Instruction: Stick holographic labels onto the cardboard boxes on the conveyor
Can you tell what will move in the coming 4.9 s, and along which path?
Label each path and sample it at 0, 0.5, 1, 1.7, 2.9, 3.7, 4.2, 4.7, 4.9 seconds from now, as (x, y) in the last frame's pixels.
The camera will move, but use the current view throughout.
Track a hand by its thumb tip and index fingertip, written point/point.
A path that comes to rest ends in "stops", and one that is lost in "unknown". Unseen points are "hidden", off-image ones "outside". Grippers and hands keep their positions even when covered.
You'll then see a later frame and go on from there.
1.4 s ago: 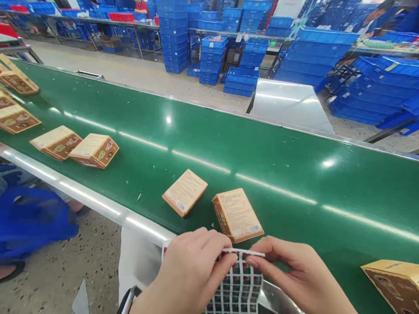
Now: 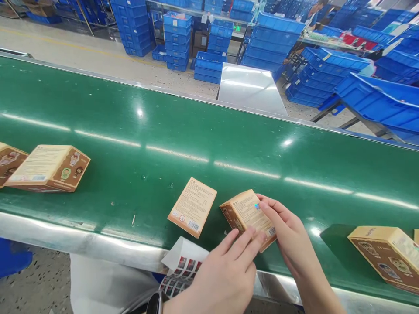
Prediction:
holographic label sheet: (185, 269) (197, 267) (186, 282) (191, 293) (221, 295) (224, 297) (216, 295) (225, 296) (227, 290)
tan and brown cardboard box: (247, 218) (262, 220) (361, 257) stops
tan and brown cardboard box: (192, 207) (192, 207) (192, 207) (192, 207) (240, 207) (314, 231) stops
tan and brown cardboard box: (49, 168) (49, 168) (49, 168) (49, 168) (49, 168) (49, 168) (49, 168) (49, 168) (229, 202)
left hand: (255, 268)/(253, 255) (273, 276)/(272, 253) (263, 298)/outside (193, 255)/(192, 269) (241, 269)/(234, 273) (233, 264)/(231, 265) (217, 254)/(215, 268) (222, 268)/(215, 277) (229, 269)/(221, 270)
right hand: (258, 200)/(254, 204) (272, 205)/(271, 212) (275, 209)/(272, 203) (207, 249)/(198, 250) (251, 194)/(248, 194) (240, 261)/(236, 247) (237, 250)/(221, 248) (249, 203)/(248, 210) (240, 192)/(237, 194)

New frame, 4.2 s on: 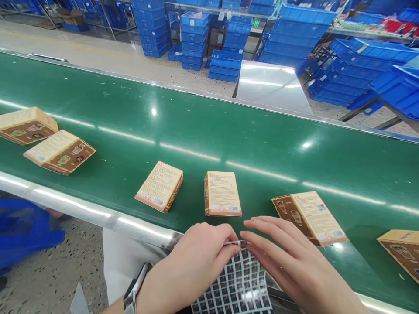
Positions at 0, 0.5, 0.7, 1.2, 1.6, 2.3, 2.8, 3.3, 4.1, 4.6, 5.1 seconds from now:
holographic label sheet: (236, 281) (245, 283) (245, 279) (260, 280) (273, 289) (231, 274) (214, 274) (227, 275) (267, 285) (282, 292) (306, 300)
tan and brown cardboard box: (222, 194) (222, 194) (246, 199) (261, 203) (273, 205) outside stops
tan and brown cardboard box: (159, 187) (159, 187) (159, 187) (159, 187) (159, 187) (209, 201) (222, 201) (222, 201) (276, 201) (297, 205) (378, 234)
left hand: (236, 244)/(234, 257) (241, 258)/(234, 266) (247, 261)/(238, 261) (263, 266)/(254, 264) (279, 274)/(267, 269) (208, 257)/(208, 264) (205, 253)/(203, 264) (217, 262)/(212, 271) (270, 266)/(263, 265) (287, 276)/(280, 269) (300, 289)/(290, 285)
right hand: (258, 242)/(241, 238) (271, 198)/(268, 206) (261, 187)/(255, 190) (274, 192)/(270, 197) (296, 193)/(312, 189) (225, 197)/(223, 185) (211, 248)/(210, 247) (268, 224)/(268, 231) (284, 188)/(283, 200) (301, 196)/(300, 205) (346, 201)/(341, 198)

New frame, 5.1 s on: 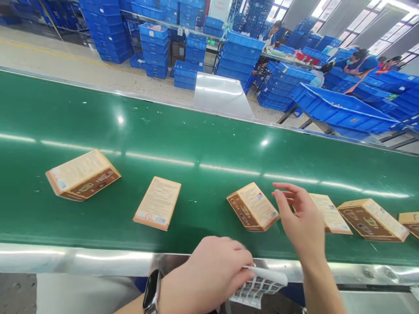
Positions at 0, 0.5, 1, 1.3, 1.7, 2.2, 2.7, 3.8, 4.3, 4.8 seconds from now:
holographic label sheet: (257, 283) (202, 284) (192, 287) (189, 290) (219, 304) (241, 277) (254, 283) (206, 289) (189, 282) (194, 284)
tan and brown cardboard box: (158, 203) (158, 203) (158, 203) (158, 203) (223, 210) (230, 207) (241, 207) (277, 225) stops
tan and brown cardboard box: (83, 174) (83, 174) (83, 174) (83, 174) (83, 174) (83, 174) (83, 174) (187, 189) (191, 197) (191, 197)
left hand: (252, 275)/(245, 274) (193, 259)/(191, 272) (195, 255)/(192, 276) (195, 247)/(191, 274) (208, 295)/(201, 308) (235, 269)/(227, 272) (251, 273)/(243, 272) (189, 283)/(190, 284) (188, 247)/(191, 255) (195, 248)/(199, 260)
right hand: (275, 189)/(274, 187) (212, 252)/(202, 244) (207, 254)/(202, 261) (217, 256)/(204, 261) (233, 204)/(245, 182) (239, 193)/(237, 196) (253, 196)/(250, 198) (195, 185)/(198, 171) (196, 240)/(184, 242) (205, 242)/(201, 254)

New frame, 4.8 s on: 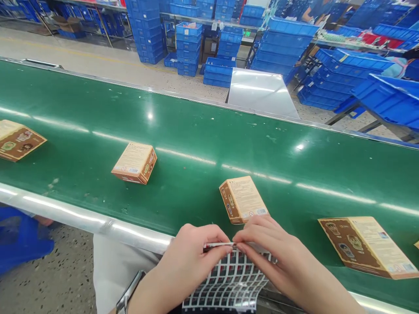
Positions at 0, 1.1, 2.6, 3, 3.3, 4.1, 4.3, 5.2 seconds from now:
holographic label sheet: (228, 279) (264, 293) (276, 298) (271, 280) (255, 277) (247, 277) (245, 276) (262, 285)
tan and brown cardboard box: (243, 199) (280, 207) (328, 218) (409, 232) stops
tan and brown cardboard box: (134, 162) (134, 162) (134, 162) (134, 162) (134, 162) (258, 190) (266, 191) (291, 197)
left hand: (227, 245)/(230, 257) (272, 273)/(262, 272) (314, 268)/(306, 269) (255, 255)/(255, 254) (240, 241)/(236, 248) (252, 248)/(248, 250) (252, 243)/(248, 245) (279, 247)/(274, 252)
right hand: (241, 241)/(236, 252) (289, 193)/(282, 198) (337, 201)/(328, 213) (311, 212)/(303, 207) (252, 236)/(242, 234) (279, 183)/(270, 184) (275, 183)/(270, 187) (301, 187)/(303, 187)

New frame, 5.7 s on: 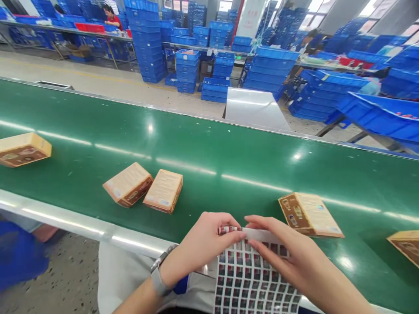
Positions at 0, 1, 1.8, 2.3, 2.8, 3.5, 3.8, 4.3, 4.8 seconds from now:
holographic label sheet: (254, 275) (222, 276) (241, 283) (256, 286) (240, 290) (198, 286) (218, 273) (235, 292) (249, 296)
tan and brown cardboard box: (164, 190) (164, 190) (216, 200) (227, 202) (266, 227) stops
tan and brown cardboard box: (128, 184) (128, 184) (128, 184) (128, 184) (194, 201) (196, 207) (196, 207) (225, 214) (237, 218)
left hand: (246, 234)/(244, 240) (202, 249)/(207, 259) (231, 262)/(233, 265) (246, 265)/(243, 267) (221, 295)/(221, 300) (190, 241)/(177, 270) (193, 244)/(187, 278) (243, 263)/(233, 259) (258, 269)/(247, 265)
right hand: (252, 238)/(245, 224) (227, 194)/(222, 194) (226, 187)/(229, 195) (242, 189)/(254, 187) (208, 199)/(208, 186) (200, 239)/(188, 245) (226, 209)/(228, 215) (229, 198)/(233, 206) (239, 203)/(244, 209)

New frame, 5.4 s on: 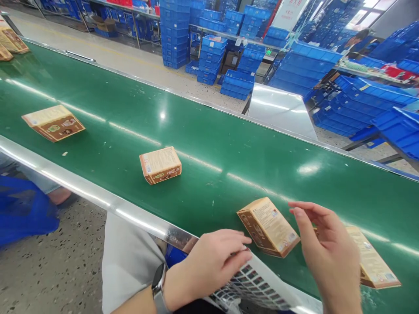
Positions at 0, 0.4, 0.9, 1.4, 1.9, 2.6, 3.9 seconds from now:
holographic label sheet: (259, 286) (223, 273) (216, 259) (213, 259) (210, 264) (228, 271) (191, 246)
tan and brown cardboard box: (160, 165) (160, 165) (160, 165) (192, 177) (204, 181) (219, 189) (261, 211)
left hand: (252, 254)/(246, 267) (219, 234)/(212, 251) (205, 230)/(199, 241) (197, 240)/(192, 246) (206, 236)/(201, 244) (225, 250)/(216, 262) (200, 228)/(198, 210)
right hand: (292, 208)/(289, 207) (221, 224)/(213, 221) (219, 197)/(215, 191) (206, 162)/(208, 159) (214, 170)/(213, 172) (232, 177)/(238, 178) (201, 218)/(197, 207)

